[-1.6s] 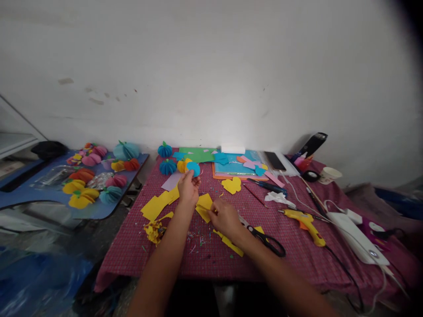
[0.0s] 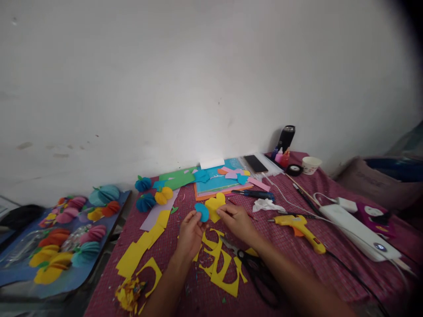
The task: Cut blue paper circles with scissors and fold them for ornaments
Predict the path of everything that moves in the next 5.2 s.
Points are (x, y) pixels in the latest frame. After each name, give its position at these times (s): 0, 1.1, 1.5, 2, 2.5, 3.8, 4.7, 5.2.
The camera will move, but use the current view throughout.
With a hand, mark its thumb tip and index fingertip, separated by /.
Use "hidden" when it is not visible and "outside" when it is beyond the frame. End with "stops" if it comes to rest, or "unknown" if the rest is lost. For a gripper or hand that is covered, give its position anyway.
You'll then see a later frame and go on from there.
blue paper circle: (202, 212) (204, 212) (205, 215) (206, 213) (207, 214) (212, 218) stops
yellow paper rectangle: (213, 209) (218, 200) (210, 210) stops
left hand: (200, 213)/(199, 214) (204, 215)/(204, 216) (207, 217)/(208, 216) stops
right hand: (219, 211)/(221, 220) (222, 206)/(225, 210) (216, 214)/(222, 219) (218, 212)/(224, 218) (213, 219)/(218, 222) stops

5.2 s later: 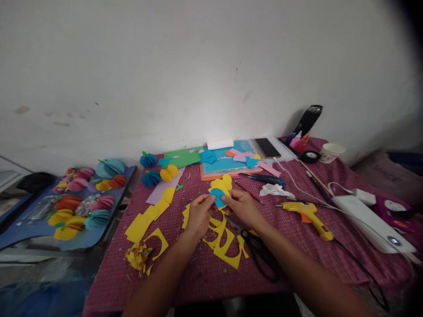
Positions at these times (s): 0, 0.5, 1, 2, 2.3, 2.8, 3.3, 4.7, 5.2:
blue paper circle: (218, 198) (218, 199) (216, 199) (213, 195) (211, 194) (213, 196) (212, 196) (224, 209) hidden
yellow paper rectangle: (219, 189) (218, 191) (217, 193) (213, 189) (211, 188) (213, 189) (213, 189) (226, 203) (259, 254)
left hand: (214, 197)/(214, 198) (217, 199)/(216, 201) (217, 200)/(216, 199) (217, 198)/(215, 197) (214, 197)/(213, 196) (217, 198)/(216, 198) (216, 198)/(215, 198) (228, 212)/(227, 207) (246, 248)/(258, 255)
right hand: (221, 197)/(224, 204) (222, 198)/(225, 205) (221, 199)/(223, 204) (220, 200)/(223, 207) (222, 200)/(222, 206) (220, 202)/(223, 207) (221, 204)/(222, 207) (244, 178)/(230, 187) (245, 180)/(230, 184)

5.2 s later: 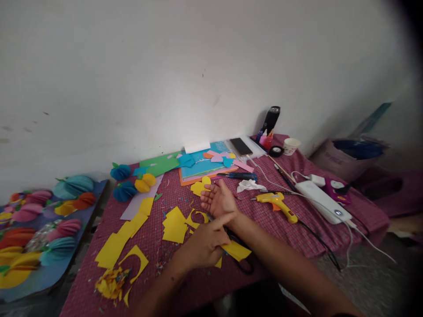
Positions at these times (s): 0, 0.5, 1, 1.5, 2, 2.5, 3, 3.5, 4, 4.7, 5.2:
blue paper circle: hidden hidden hidden hidden hidden (215, 237) (203, 222) (191, 208) (186, 205) (183, 203) (193, 207)
yellow paper rectangle: (235, 250) (234, 250) (232, 248) (232, 247) (229, 244) (225, 235) (225, 249) (190, 199) (185, 198) (182, 198) (190, 199)
black-handled scissors: (238, 251) (238, 251) (238, 251) (238, 251) (238, 251) (238, 251) (238, 251) (238, 251) (228, 241) (249, 243) (233, 243)
left hand: (224, 247)/(235, 251) (223, 246)/(229, 249) (224, 247)/(228, 248) (222, 245)/(229, 246) (218, 243)/(225, 243) (217, 239)/(221, 238) (221, 251)/(226, 250) (195, 213)/(194, 211) (189, 208)/(188, 208) (187, 206)/(188, 206) (197, 212)/(196, 209)
right hand: (221, 180)/(206, 187) (219, 181)/(205, 188) (224, 178)/(211, 183) (220, 180)/(208, 187) (225, 176)/(215, 182) (227, 174)/(217, 180) (223, 182)/(210, 192) (213, 250)/(208, 246) (243, 259)/(239, 241) (263, 261)/(255, 245) (239, 279)/(232, 241)

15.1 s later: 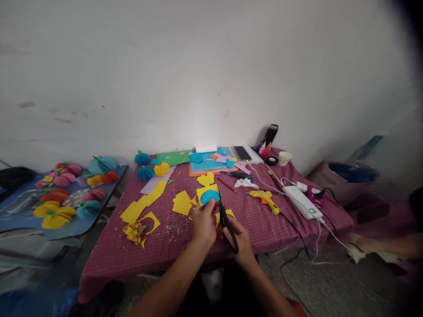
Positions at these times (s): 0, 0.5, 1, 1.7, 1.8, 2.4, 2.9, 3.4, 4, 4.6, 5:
right hand: (223, 228)/(220, 218) (225, 229)/(221, 218) (227, 229)/(222, 220) (227, 229)/(222, 219) (228, 229)/(223, 219) (229, 229)/(223, 220) (228, 229)/(223, 220) (229, 231)/(223, 221) (228, 229)/(222, 221) (231, 232)/(224, 222) (232, 231)/(224, 224)

